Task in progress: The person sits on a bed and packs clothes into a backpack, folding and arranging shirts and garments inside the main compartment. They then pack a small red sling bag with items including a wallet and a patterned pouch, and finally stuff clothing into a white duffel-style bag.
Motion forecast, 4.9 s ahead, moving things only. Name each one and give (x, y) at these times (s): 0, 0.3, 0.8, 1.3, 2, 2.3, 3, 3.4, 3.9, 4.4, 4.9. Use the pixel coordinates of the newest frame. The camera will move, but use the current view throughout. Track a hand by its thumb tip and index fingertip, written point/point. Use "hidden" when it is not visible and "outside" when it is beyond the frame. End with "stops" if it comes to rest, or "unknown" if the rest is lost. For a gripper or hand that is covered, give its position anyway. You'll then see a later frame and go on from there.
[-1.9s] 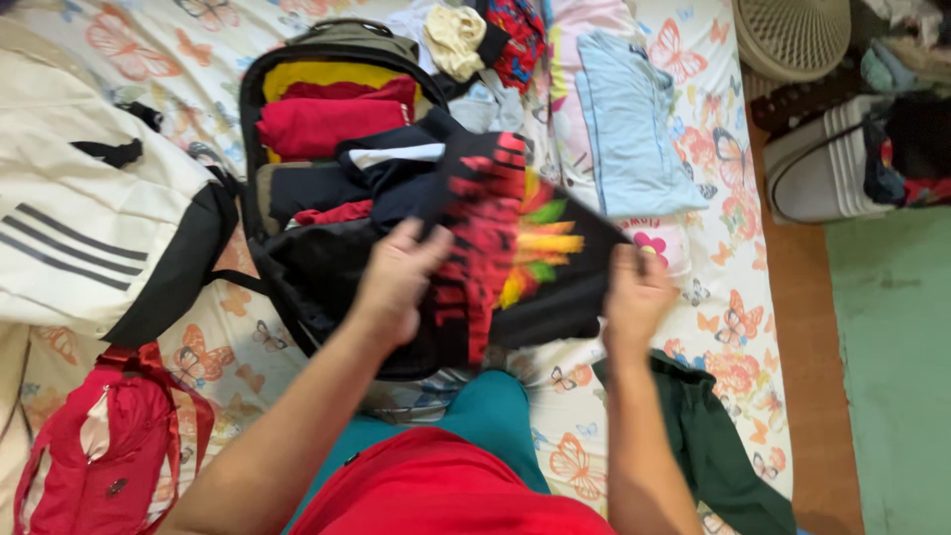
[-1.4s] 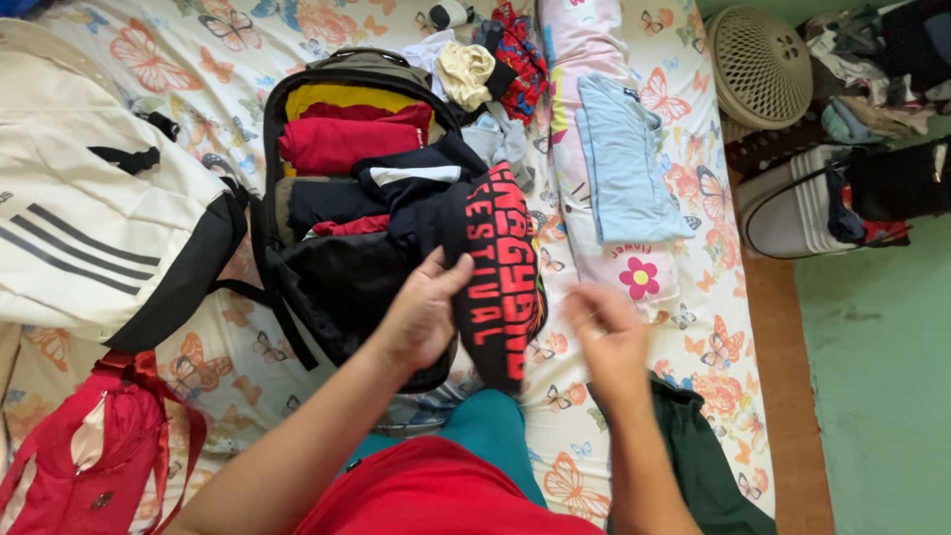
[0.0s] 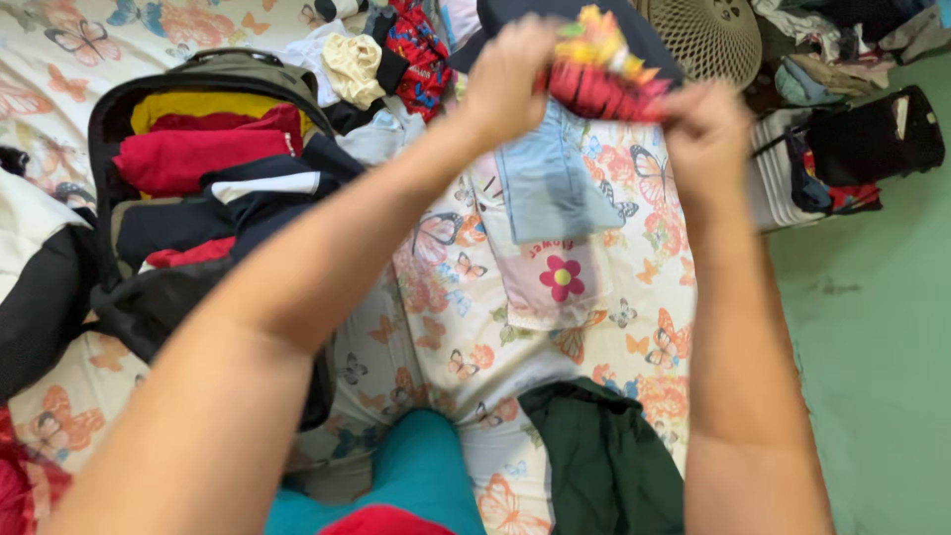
black festival print T-shirt: (594, 59) (530, 165) (507, 176) stops
navy shirt with white panels: (282, 193) (282, 193) (307, 234) (132, 166) (140, 324) (188, 307) (165, 321) (209, 284) (84, 197) (218, 346) (201, 286)
left hand: (534, 85)/(555, 47) (460, 270)/(478, 240) (269, 337)/(264, 307) outside/(90, 275) outside (43, 400)/(42, 387) (38, 381)/(52, 313) (75, 484)/(105, 449) outside outside (112, 520)/(101, 502)
right hand: (677, 131)/(658, 119) (567, 274)/(560, 237) (390, 269)/(393, 258) (177, 304)/(95, 254) (171, 304)/(139, 262) (130, 342)/(84, 305) outside outside (307, 13)/(319, 32) (340, 261)/(341, 256) (192, 309)/(196, 279)

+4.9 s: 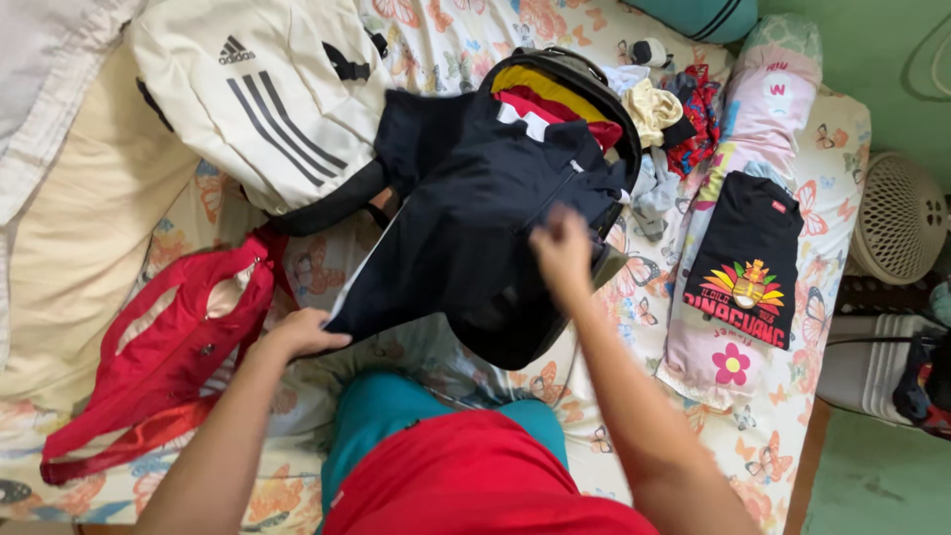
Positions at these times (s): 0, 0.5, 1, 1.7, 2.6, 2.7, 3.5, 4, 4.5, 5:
navy shirt with white panels: (475, 208) (509, 187) (624, 237) (880, 219) (761, 241) stops
black T-shirt with round logo: (501, 170) (501, 170) (501, 170) (501, 170) (522, 181) (525, 183) (590, 232) (551, 280) (624, 314) (840, 235)
red and black garment: (531, 210) (531, 210) (531, 210) (531, 210) (531, 210) (531, 210) (531, 210) (531, 210) (531, 210) (554, 221)
left hand: (346, 341)/(330, 321) (442, 246)/(423, 189) (509, 246)/(528, 202) (580, 294)/(587, 278) (546, 204)/(554, 171) (542, 210)/(544, 183) (590, 209)/(614, 215) (565, 264)/(592, 267) (549, 285)/(549, 279) (551, 224)/(548, 217)
right hand: (535, 233)/(551, 215) (514, 239)/(508, 232) (724, 303)/(749, 253) outside (611, 375)/(626, 361) (604, 377)/(614, 359) (632, 287)/(649, 234) (623, 299)/(659, 266) (768, 309)/(736, 292) (885, 296)/(861, 275)

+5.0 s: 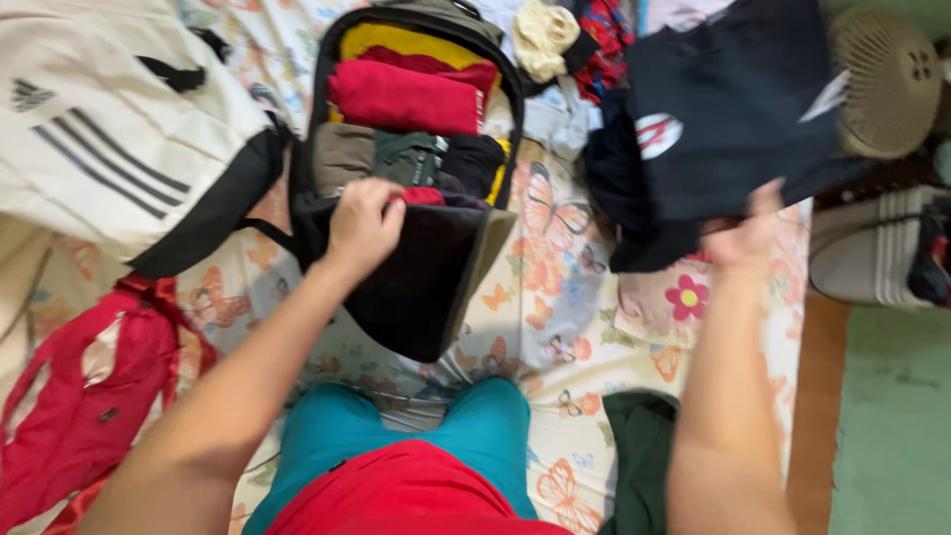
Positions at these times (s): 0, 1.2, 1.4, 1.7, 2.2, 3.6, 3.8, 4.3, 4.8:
black T-shirt with round logo: (728, 119) (628, 126) stops
red and black garment: (419, 196) (422, 91) (513, 224) (592, 223) (543, 136) stops
rolled black garment: (473, 163) (473, 163) (473, 163) (473, 163) (435, 192) (550, 182) (515, 167) stops
rolled taupe garment: (343, 156) (343, 156) (343, 156) (343, 156) (343, 156) (343, 156) (343, 156) (326, 214) (331, 228)
olive and black backpack: (409, 178) (409, 178) (409, 178) (409, 178) (413, 182) (402, 196) (402, 198) (407, 186) (416, 188)
left hand: (399, 204)/(397, 196) (344, 71)/(369, 56) (451, 177)/(467, 184) (411, 247)/(389, 194) (414, 307)/(413, 300) (416, 314)/(414, 298) (418, 315)/(416, 293) (423, 318)/(422, 292) (420, 324)/(424, 296)
right hand: (781, 174)/(755, 157) (479, 231)/(487, 209) (531, 224)/(513, 211) (615, 228)/(600, 209) (459, 187)/(483, 136) (577, 231)/(578, 240) (540, 181)/(573, 169) (331, 221)/(313, 160) (336, 222)/(327, 209)

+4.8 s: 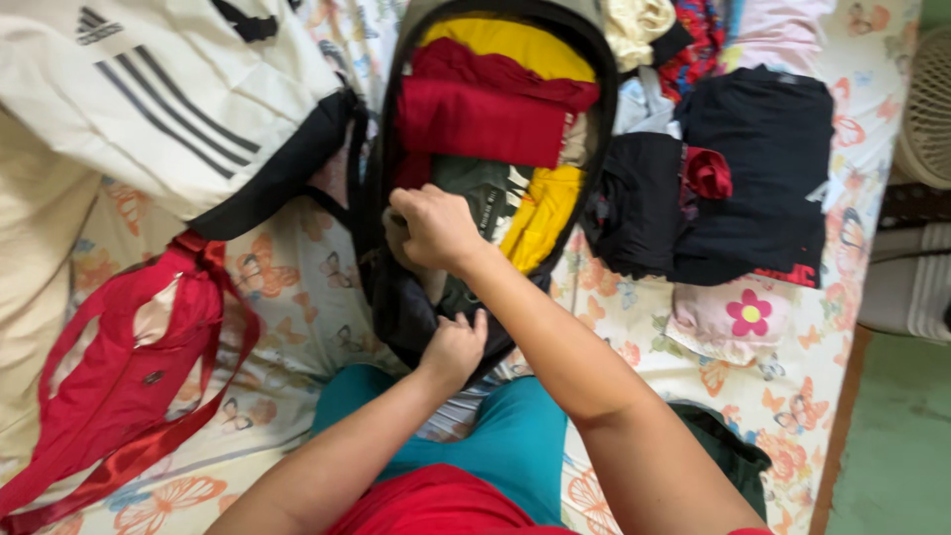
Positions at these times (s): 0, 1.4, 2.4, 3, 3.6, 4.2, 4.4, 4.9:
rolled taupe garment: (413, 245) (673, 229) stops
dark green garment with white lettering: (483, 193) (476, 210) (756, 164) (700, 209) stops
rolled red shirt bundle: (487, 113) (487, 113) (487, 113) (475, 106) (505, 120) (761, 189) (764, 211) (764, 211)
olive and black backpack: (483, 186) (488, 188) (488, 189) (476, 175) (463, 185) (494, 168) (488, 171) (489, 234)
left hand: (467, 340)/(475, 309) (473, 327)/(485, 295) (472, 324)/(486, 293) (471, 341)/(481, 311) (513, 292)/(484, 288) (460, 265)/(438, 248) (464, 266)/(437, 258) (462, 360)/(455, 354)
right hand: (408, 225)/(402, 210) (485, 167)/(530, 147) (759, 225)/(757, 221) (500, 154)/(498, 101) (579, 146)/(573, 128) (728, 260)/(753, 212) (684, 250)/(712, 211) (551, 348)/(553, 342)

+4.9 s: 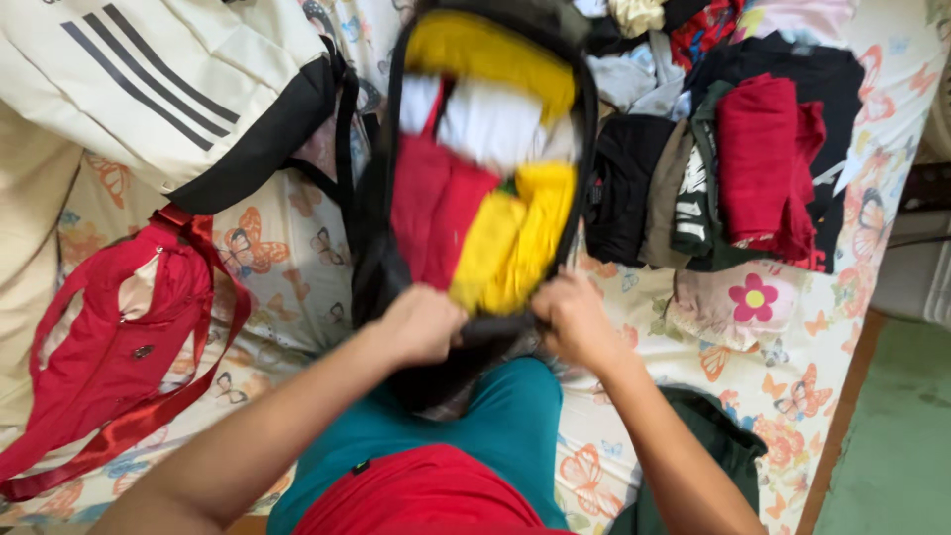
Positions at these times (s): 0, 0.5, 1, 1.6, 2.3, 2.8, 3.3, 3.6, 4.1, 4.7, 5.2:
rolled crimson shirt: (419, 193) (418, 247) (475, 230) (834, 174) (883, 193) (883, 193) (883, 193) hidden hidden hidden hidden
rolled crimson shirt with white lettering: (458, 223) (458, 223) (458, 223) (458, 223) (468, 257) (851, 216) (831, 194) (820, 182) (811, 180) stops
rolled yellow shirt: (487, 250) (487, 250) (487, 250) (487, 250) (487, 250) (487, 250) (491, 308) (487, 300) (496, 303) (698, 158) (637, 161)
olive and black backpack: (475, 201) (485, 229) stops
left hand: (449, 337)/(443, 330) (429, 264)/(396, 221) (473, 251)/(439, 204) (442, 296)/(425, 279) (482, 277)/(462, 246) (505, 297)/(491, 271) (469, 313)/(443, 282) (481, 327)/(451, 297) (481, 312)/(464, 293) (490, 280)/(471, 243) (453, 241)/(448, 215)
right hand: (543, 326)/(545, 319) (505, 314)/(508, 278) (477, 326)/(512, 259) (786, 207)/(840, 182) (491, 317)/(515, 259) (797, 236)/(860, 189) (811, 214)/(856, 178) (793, 196)/(846, 146) (526, 303)/(539, 266) (649, 192)/(720, 152) (606, 203)/(657, 162)

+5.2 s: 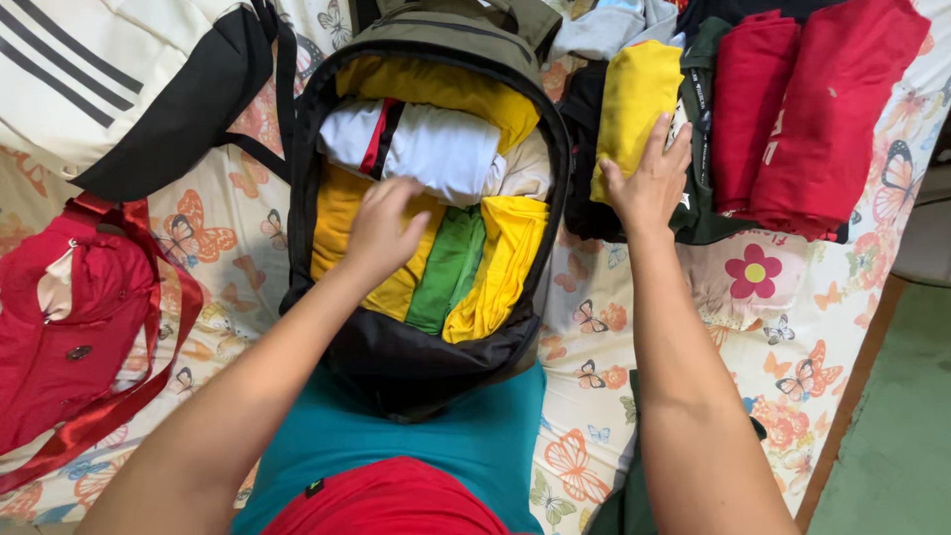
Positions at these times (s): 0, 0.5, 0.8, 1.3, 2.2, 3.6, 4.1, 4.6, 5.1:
rolled yellow shirt: (637, 119) (709, 186) (701, 335) (683, 293) stops
white garment with red stripe: (412, 147) (440, 127) (451, 124) (470, 189) (653, 259) (641, 258) stops
rolled mustard yellow shirt: (438, 85) (438, 85) (438, 85) (438, 85) (434, 84) (752, 285) stops
rolled orange-yellow shirt: (339, 220) (339, 220) (339, 220) (339, 220) (339, 220) (376, 203) (363, 205) (659, 279) (767, 298)
left hand: (422, 219)/(415, 188) (442, 164)/(465, 118) (448, 146)/(458, 118) (465, 201)/(466, 177) (439, 91)/(442, 99) (371, 173)/(357, 174) (378, 220)/(348, 193) (593, 328)/(583, 231) (392, 215)/(367, 193)
right hand: (608, 165)/(669, 115) (663, 248)/(711, 205) (646, 349)/(691, 355) (580, 272)/(642, 248) (665, 276)/(662, 270) (781, 282)/(784, 287) (616, 292)/(670, 278) (596, 342)/(624, 289) (763, 296)/(792, 267)

